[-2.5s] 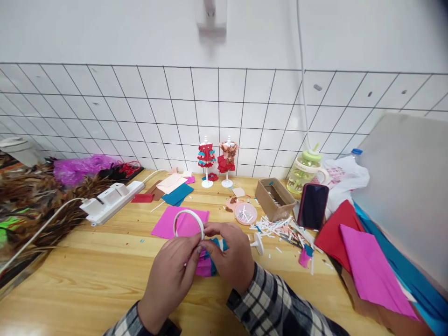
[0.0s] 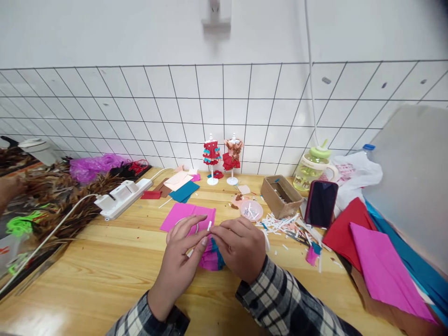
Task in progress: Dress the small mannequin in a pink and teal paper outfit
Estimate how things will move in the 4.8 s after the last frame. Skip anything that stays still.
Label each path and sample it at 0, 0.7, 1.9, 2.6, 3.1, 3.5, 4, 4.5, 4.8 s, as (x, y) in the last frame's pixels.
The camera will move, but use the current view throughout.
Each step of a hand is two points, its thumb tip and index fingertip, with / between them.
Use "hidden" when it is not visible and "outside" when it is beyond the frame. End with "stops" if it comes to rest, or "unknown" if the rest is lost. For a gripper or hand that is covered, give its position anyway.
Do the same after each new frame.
short strip of white tape: (209, 227) (212, 235) (215, 232) (205, 232) (207, 233) (208, 237) (206, 241) hidden hidden
left hand: (206, 240)/(214, 232) (206, 242)/(213, 236) (207, 244)/(214, 238) (201, 237)/(205, 236) (202, 237)/(206, 237) (206, 240)/(208, 243) (203, 243)/(208, 244) (203, 247)/(207, 244) (205, 248)/(210, 247)
right hand: (216, 234)/(210, 233) (216, 234)/(214, 236) (220, 234)/(216, 235) (210, 241)/(204, 239) (211, 241)/(206, 238) (212, 240)/(211, 240) (252, 211)/(251, 215) (285, 190)/(286, 193) (274, 205)/(270, 196)

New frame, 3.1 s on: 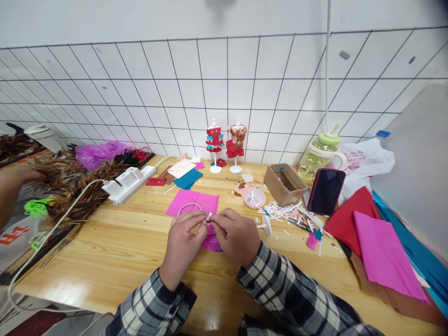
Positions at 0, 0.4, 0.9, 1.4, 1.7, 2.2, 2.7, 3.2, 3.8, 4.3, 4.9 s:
small white mannequin in pink and teal paper dress: (213, 240) (213, 240) (213, 240) (213, 240) (213, 240) (213, 240) (213, 240) (213, 240) (202, 240) stops
short strip of white tape: (209, 217) (210, 220) (209, 224) hidden hidden hidden hidden (205, 235) hidden hidden hidden
left hand: (204, 220)/(209, 220) (209, 223)/(211, 226) (206, 225)/(211, 227) (206, 229)/(210, 226) (208, 230)/(212, 229) (210, 249)/(216, 255) (205, 258)/(211, 267) (195, 239)/(200, 233) (206, 236)/(208, 229) (207, 236)/(209, 234) (208, 236)/(210, 234)
right hand: (214, 224)/(209, 221) (215, 223)/(213, 223) (254, 196)/(253, 200) (288, 177)/(289, 180) (277, 192)/(273, 182) (214, 258)/(210, 243) (206, 261)/(209, 259) (221, 238)/(216, 240) (213, 238)/(212, 237) (215, 239)/(214, 238) (214, 236)/(213, 237)

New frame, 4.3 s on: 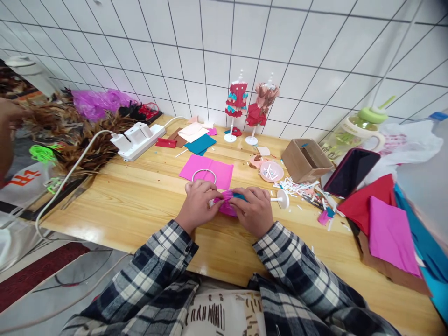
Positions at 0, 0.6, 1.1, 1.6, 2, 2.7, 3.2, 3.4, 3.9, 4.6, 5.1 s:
right hand: (232, 203)/(229, 203) (230, 200)/(229, 202) (230, 199)/(230, 200) (230, 198)/(230, 196) (235, 199)/(236, 195) (230, 205)/(230, 204) (229, 205)/(229, 198) (229, 204)/(230, 196) (233, 201)/(232, 201) (236, 205)/(232, 206) (245, 209)/(237, 205)

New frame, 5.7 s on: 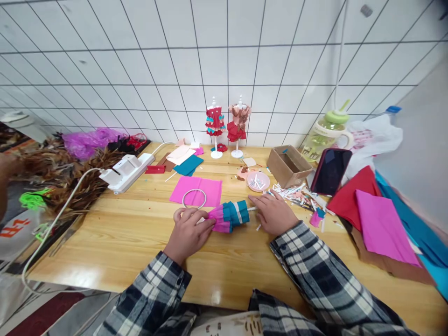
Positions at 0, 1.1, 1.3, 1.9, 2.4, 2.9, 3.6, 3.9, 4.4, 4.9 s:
small white mannequin in pink and teal paper dress: (225, 217) (222, 217) (221, 212) (228, 210) (231, 211) (233, 213) (235, 217) (235, 218) (237, 220) (239, 221)
left hand: (211, 226)/(216, 223) (206, 230)/(205, 216) (208, 222)/(202, 208) (218, 224)/(214, 211) (221, 228)/(218, 215) (223, 232)/(223, 221) (231, 241)/(226, 225) (225, 233)/(227, 227) (226, 237)/(231, 233) (225, 241)/(233, 236)
right hand: (258, 213)/(248, 199) (251, 204)/(243, 203) (255, 204)/(249, 194) (241, 216)/(238, 213) (244, 220)/(241, 207) (249, 223)/(240, 201) (249, 218)/(242, 194) (243, 226)/(236, 198) (244, 220)/(241, 198) (248, 217)/(244, 197)

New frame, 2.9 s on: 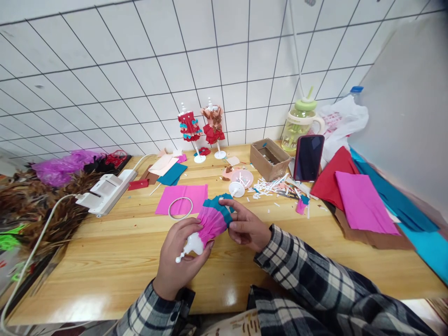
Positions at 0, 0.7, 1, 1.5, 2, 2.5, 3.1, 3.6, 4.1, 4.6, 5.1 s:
small white mannequin in pink and teal paper dress: (214, 218) (216, 221) (216, 223) (219, 224) (220, 224) (220, 226) (221, 226) (223, 225) (220, 223) (222, 225) (226, 228)
left hand: (206, 239)/(202, 229) (215, 246)/(206, 232) (208, 240)/(208, 233) (210, 244)/(213, 239) (210, 247)/(215, 241) (210, 249)/(216, 244) (210, 251)/(219, 248) (210, 254)/(221, 251) (211, 249)/(221, 245) (212, 255)/(222, 251) (213, 259)/(225, 255)

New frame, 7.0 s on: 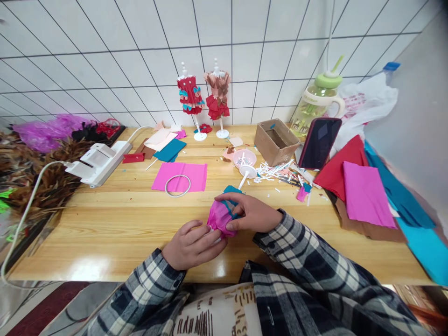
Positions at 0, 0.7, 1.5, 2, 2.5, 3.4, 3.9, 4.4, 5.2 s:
small white mannequin in pink and teal paper dress: (223, 214) (222, 210) (200, 183) (194, 181) (187, 193) (191, 203) (193, 203) stops
left hand: (216, 238)/(225, 244) (210, 234)/(220, 237) (184, 169)/(174, 156) (170, 172)/(173, 148) (166, 179)/(158, 165) (173, 205)/(168, 198) (176, 207)/(169, 201) (180, 209)/(172, 204) (184, 210)/(177, 203)
right hand: (225, 230)/(215, 201) (232, 208)/(225, 187) (225, 198)/(222, 194) (223, 204)/(223, 215) (223, 208)/(222, 218) (203, 209)/(203, 198) (198, 209)/(199, 195) (203, 204)/(201, 198) (205, 200)/(203, 201)

